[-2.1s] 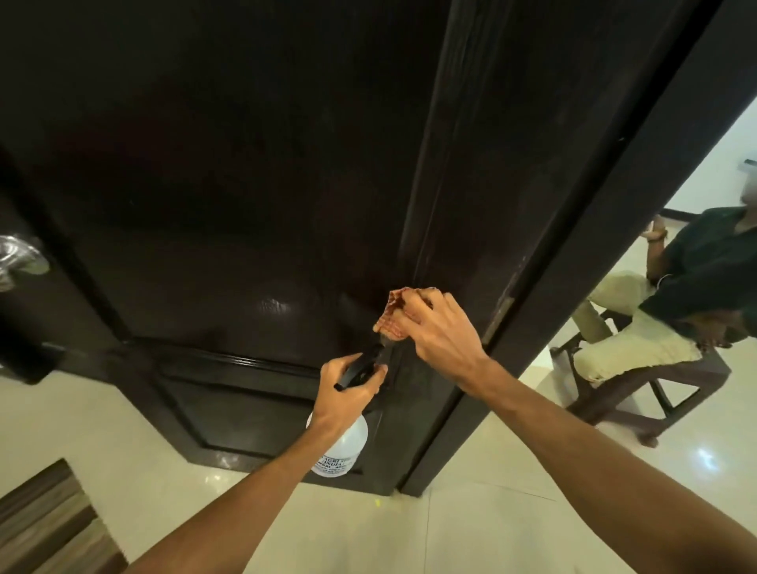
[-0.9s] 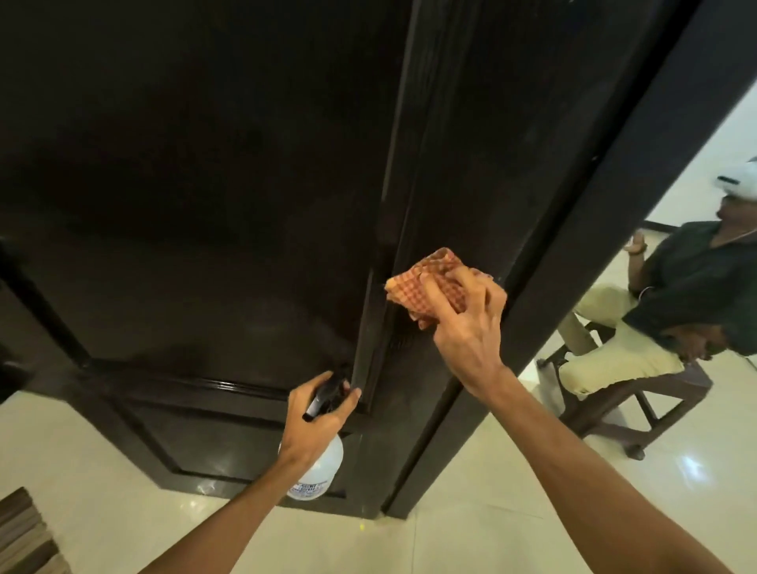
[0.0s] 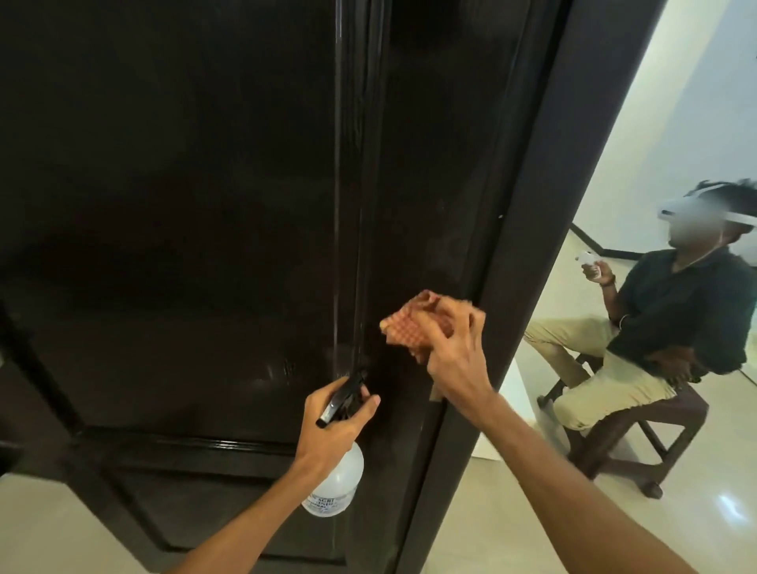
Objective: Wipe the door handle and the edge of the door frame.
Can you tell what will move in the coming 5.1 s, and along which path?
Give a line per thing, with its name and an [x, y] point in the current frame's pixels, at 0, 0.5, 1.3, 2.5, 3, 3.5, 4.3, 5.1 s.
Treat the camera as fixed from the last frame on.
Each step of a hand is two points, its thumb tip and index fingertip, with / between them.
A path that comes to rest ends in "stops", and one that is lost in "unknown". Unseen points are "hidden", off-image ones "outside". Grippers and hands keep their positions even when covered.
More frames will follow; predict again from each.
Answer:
white spray bottle with black trigger: [336, 462] [341, 433] [303, 421] [198, 277] [121, 190] outside outside outside
red checked cloth: [418, 324] [435, 222] [402, 268] [302, 92] outside outside outside outside
left hand: [375, 400]/[367, 404] [381, 365]/[372, 372] [345, 345]/[337, 349] [227, 166]/[220, 175] [139, 47]/[136, 65] outside outside outside
right hand: [420, 337]/[417, 309] [448, 237]/[449, 206] [413, 285]/[401, 247] [330, 106]/[309, 51] outside outside outside outside

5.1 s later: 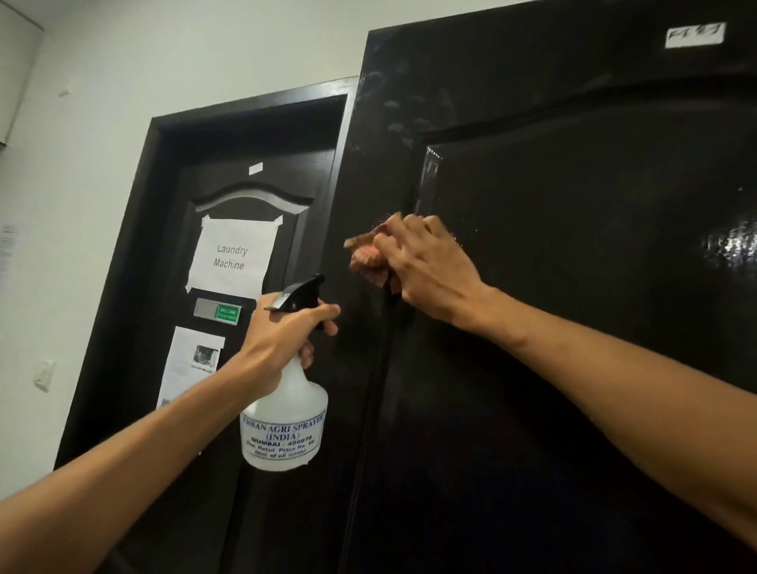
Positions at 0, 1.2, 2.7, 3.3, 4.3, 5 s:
white spray bottle with black trigger: [286, 402] [307, 284] [678, 305] outside outside outside
red checked cloth: [375, 254] [346, 155] outside outside outside outside
left hand: [333, 309]/[325, 316] [354, 204]/[349, 212] outside outside outside outside
right hand: [398, 269]/[387, 239] [374, 159]/[362, 140] outside outside outside outside

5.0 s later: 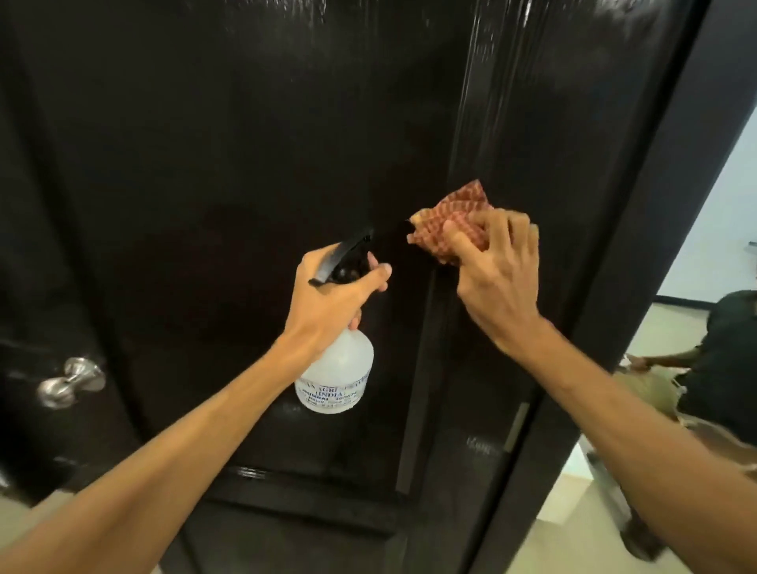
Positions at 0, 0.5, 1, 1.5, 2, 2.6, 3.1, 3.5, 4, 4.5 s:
white spray bottle with black trigger: [337, 349] [326, 488] [204, 521] [15, 498] outside outside outside outside outside outside
red checked cloth: [450, 224] [419, 419] [321, 390] [134, 378] [54, 346] [76, 356] [69, 427] [57, 427] [11, 396] [57, 420]
dark panelled door with silver knob: [266, 260] [266, 260] [266, 260] [266, 260] [266, 260] [189, 306] [187, 325] [171, 329] stops
left hand: [382, 272]/[373, 279] [362, 413]/[351, 423] [238, 438]/[229, 447] [67, 420]/[57, 427] [35, 419]/[34, 421] [25, 448]/[20, 458] outside outside outside outside
right hand: [477, 249]/[461, 228] [439, 428]/[424, 427] [351, 398]/[329, 380] [161, 385]/[129, 374] [72, 355]/[52, 343] [98, 369]/[82, 342] [91, 413]/[71, 392] [84, 416]/[59, 392] [15, 400]/[25, 396] [73, 415]/[80, 386]

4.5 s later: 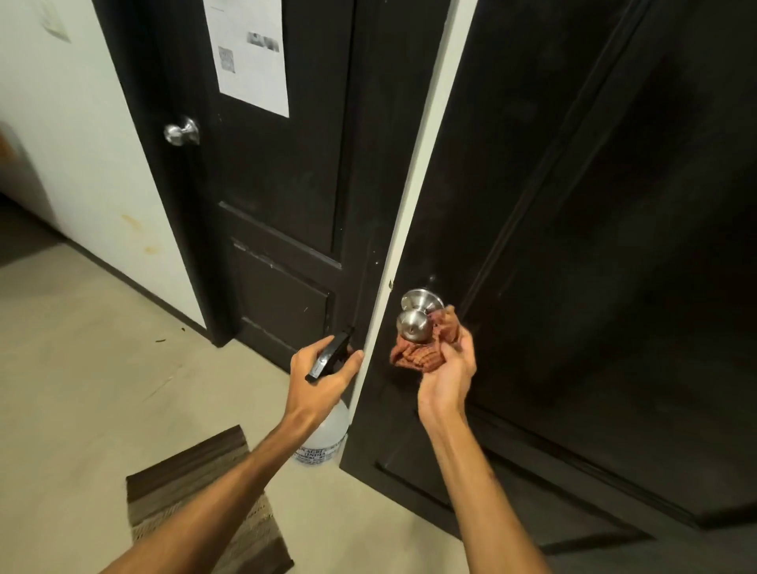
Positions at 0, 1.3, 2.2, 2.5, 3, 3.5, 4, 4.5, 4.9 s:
white spray bottle with black trigger: [323, 421] [303, 426] [319, 420] [316, 420] [326, 414] [302, 420] [312, 424] [323, 420] [318, 429]
red checked cloth: [425, 347] [435, 293] [395, 340] [429, 323] [414, 350] [413, 356] [419, 308] [453, 302] [407, 319]
left hand: [359, 353]/[352, 353] [332, 354]/[328, 358] [356, 354]/[350, 358] [352, 352]/[343, 351] [363, 350]/[357, 353] [342, 350]/[330, 345] [347, 352]/[341, 356] [357, 353]/[351, 353] [355, 356]/[350, 357]
right hand: [440, 345]/[445, 318] [386, 315]/[387, 308] [409, 350]/[416, 328] [430, 329]/[436, 308] [428, 341]/[432, 321] [434, 343]/[440, 325] [369, 334]/[372, 324] [453, 319]/[468, 290] [418, 323]/[424, 301]

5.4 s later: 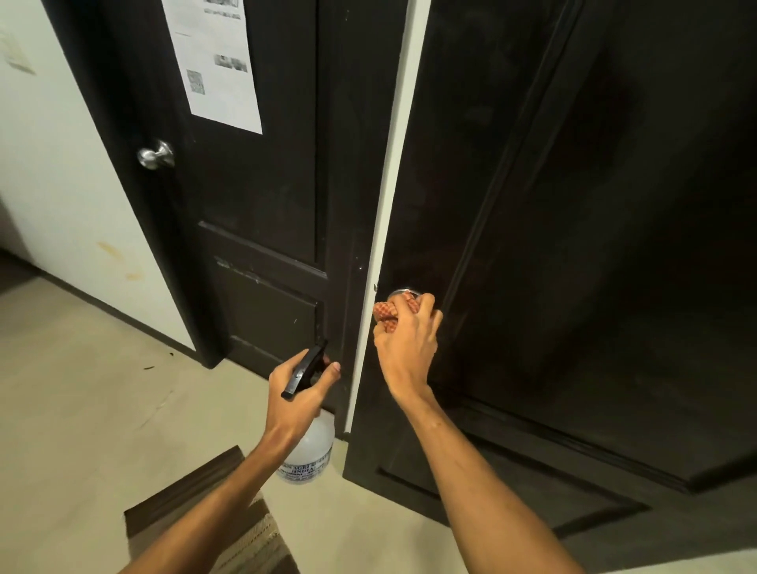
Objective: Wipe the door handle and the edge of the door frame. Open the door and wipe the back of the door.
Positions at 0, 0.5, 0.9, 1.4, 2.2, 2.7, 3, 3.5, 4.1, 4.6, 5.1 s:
white spray bottle with black trigger: [306, 436] [258, 426] [243, 465] [242, 511] outside outside outside outside outside outside outside
red checked cloth: [394, 311] [379, 345] [398, 484] outside hidden hidden hidden hidden outside outside outside
dark panelled door with silver knob: [597, 272] [512, 296] [553, 375] [686, 529] outside outside outside outside outside outside outside
left hand: [336, 362]/[324, 361] [307, 364]/[302, 369] [304, 404]/[297, 410] [315, 458]/[306, 465] outside outside outside outside outside outside outside
right hand: [378, 327]/[390, 300] [356, 354]/[378, 330] [370, 482]/[405, 458] unknown

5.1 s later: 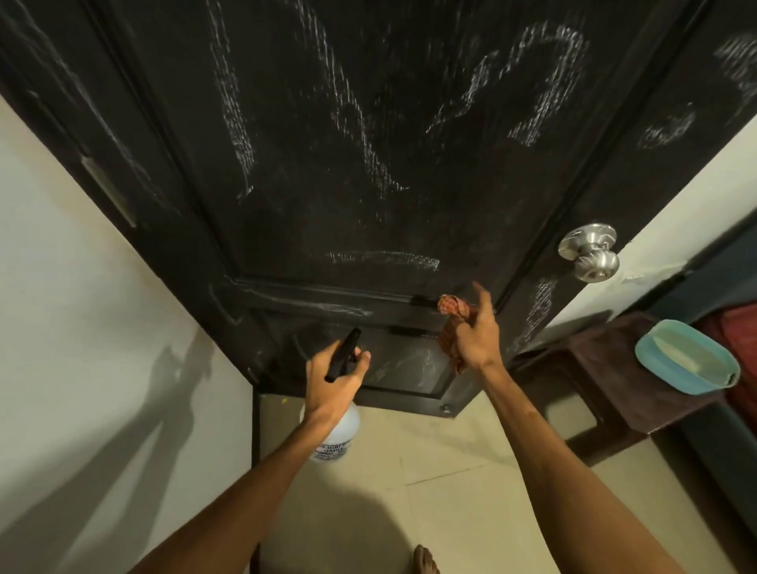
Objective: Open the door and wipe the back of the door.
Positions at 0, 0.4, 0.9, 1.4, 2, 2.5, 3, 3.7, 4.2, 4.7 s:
white spray bottle with black trigger: [335, 419] [370, 427] [418, 413] [400, 398] [403, 394] [426, 387] [377, 385] [327, 383] [298, 380] [271, 381]
red checked cloth: [454, 322] [468, 366] [509, 351] [474, 320] [449, 333] [529, 319] [428, 328] [365, 318] [332, 312] [303, 282]
dark panelled door with silver knob: [373, 148] [376, 99] stops
left hand: [364, 355]/[359, 362] [395, 371]/[392, 376] [438, 364]/[439, 370] [420, 356]/[417, 365] [428, 355]/[424, 362] [462, 353]/[454, 359] [401, 346]/[396, 353] [339, 340]/[335, 348] [305, 336]/[304, 342] [274, 335]/[274, 341]
right hand: [458, 319]/[471, 286] [472, 365]/[470, 357] [511, 351]/[524, 335] [477, 333]/[481, 319] [451, 342]/[436, 331] [519, 332]/[533, 320] [430, 337]/[416, 325] [365, 334]/[347, 316] [336, 327]/[315, 311] [309, 295]/[289, 278]

